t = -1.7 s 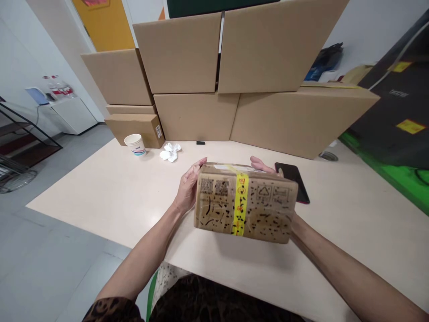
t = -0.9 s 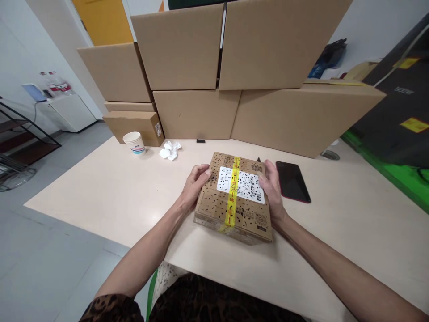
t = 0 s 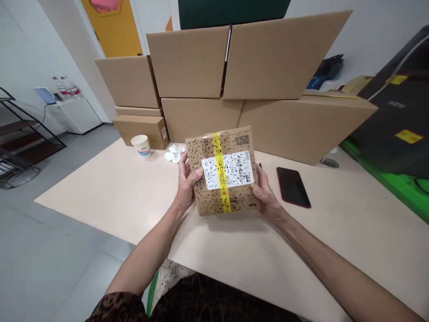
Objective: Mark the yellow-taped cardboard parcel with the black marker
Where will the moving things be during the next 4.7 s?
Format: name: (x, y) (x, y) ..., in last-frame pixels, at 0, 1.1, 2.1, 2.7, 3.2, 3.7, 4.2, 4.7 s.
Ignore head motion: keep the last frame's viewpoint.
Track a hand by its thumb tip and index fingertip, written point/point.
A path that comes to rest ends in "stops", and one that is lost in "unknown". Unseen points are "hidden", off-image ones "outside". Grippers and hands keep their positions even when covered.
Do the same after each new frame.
yellow-taped cardboard parcel: (222, 172) (232, 165) (245, 178) (240, 183) (225, 162) (246, 164) (232, 172) (210, 154)
left hand: (203, 170)/(191, 150) (209, 167)/(217, 165) (222, 182)/(211, 159) (210, 172)/(208, 164) (199, 166)/(190, 158) (189, 158)/(197, 155) (210, 175)/(212, 163) (200, 165)/(196, 155)
right hand: (252, 186)/(252, 161) (244, 182)/(241, 180) (262, 181)/(289, 153) (278, 170)/(280, 159) (248, 181)/(254, 168) (274, 169)/(275, 163) (260, 143)/(262, 134) (233, 171)/(236, 157)

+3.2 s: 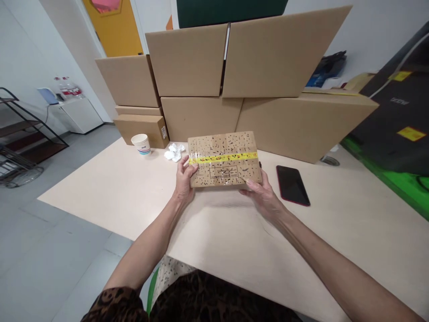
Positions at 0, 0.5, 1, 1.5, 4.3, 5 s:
yellow-taped cardboard parcel: (224, 160) (245, 162) (230, 170) (209, 153) (222, 167) (223, 168)
left hand: (198, 164)/(190, 156) (188, 156)/(196, 154) (208, 173)/(211, 162) (198, 163)/(195, 154) (206, 178)/(185, 138) (204, 181)/(186, 140)
right hand: (247, 179)/(253, 166) (273, 167)/(274, 161) (258, 141)/(260, 132) (231, 169)/(235, 155) (252, 162)/(247, 159) (261, 164)/(256, 162)

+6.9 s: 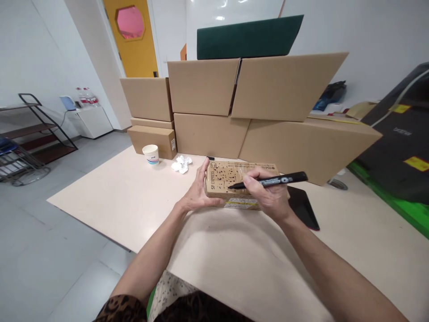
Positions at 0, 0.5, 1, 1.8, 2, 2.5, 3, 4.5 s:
yellow-taped cardboard parcel: hidden (240, 185) (237, 185) (239, 183) (239, 183) (235, 182) (228, 184) (224, 159)
black marker pen: (269, 181) (299, 176) (270, 176) (310, 184) (278, 203) (263, 215) stops
right hand: (243, 176)/(247, 188) (269, 168)/(273, 178) (246, 173)/(250, 184) (287, 174)/(284, 174) (273, 200)/(265, 197) (267, 204)/(256, 194) (274, 192)/(263, 184) (243, 179)/(241, 163)

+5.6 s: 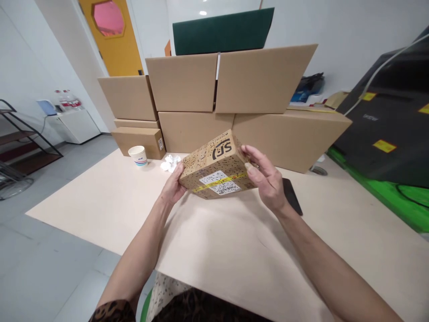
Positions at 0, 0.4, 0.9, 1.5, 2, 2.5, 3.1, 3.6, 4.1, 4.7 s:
yellow-taped cardboard parcel: (217, 167) (223, 170) (223, 162) (210, 173) (224, 172) (225, 169) (226, 167) stops
left hand: (183, 162)/(190, 159) (190, 166)/(197, 160) (186, 169)/(188, 156) (178, 161)/(177, 155) (189, 169)/(197, 176) (187, 173)/(192, 183) (190, 179)/(193, 180) (190, 179)/(195, 176) (191, 179)/(195, 173) (191, 179)/(196, 171)
right hand: (247, 168)/(245, 147) (251, 156)/(248, 151) (254, 153)/(247, 160) (250, 156)/(250, 174) (260, 153)/(255, 158) (263, 151)/(259, 160) (269, 149)/(263, 159) (268, 151)/(262, 159) stops

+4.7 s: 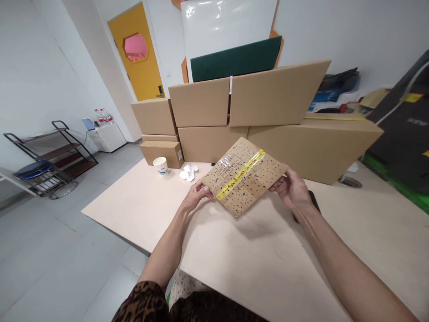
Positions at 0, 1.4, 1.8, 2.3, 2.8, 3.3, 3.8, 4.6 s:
left hand: (208, 188)/(213, 181) (206, 185)/(210, 175) (204, 182)/(208, 173) (204, 182)/(205, 169) (203, 180)/(201, 166) (201, 178)/(202, 168) (206, 184)/(205, 168) (206, 184)/(206, 169)
right hand: (282, 165)/(280, 173) (281, 164)/(278, 171) (283, 165)/(276, 168) (281, 165)/(274, 166) (278, 167)/(272, 167) (272, 168)/(269, 172) (278, 164)/(279, 181) (273, 168)/(284, 187)

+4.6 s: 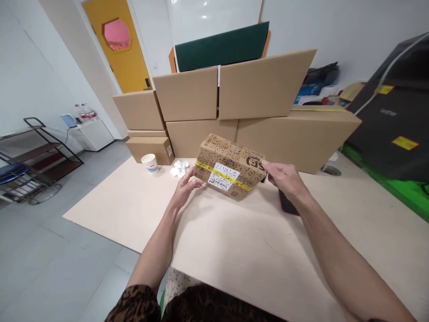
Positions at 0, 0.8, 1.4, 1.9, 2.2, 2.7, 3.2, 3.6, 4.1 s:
right hand: (262, 161)/(272, 179) (264, 162)/(263, 173) (262, 160)/(262, 170) (260, 161)/(263, 165) (260, 163)/(262, 164) (259, 163)/(262, 166) (259, 163)/(261, 166) (259, 164)/(261, 166) (257, 165)/(258, 167)

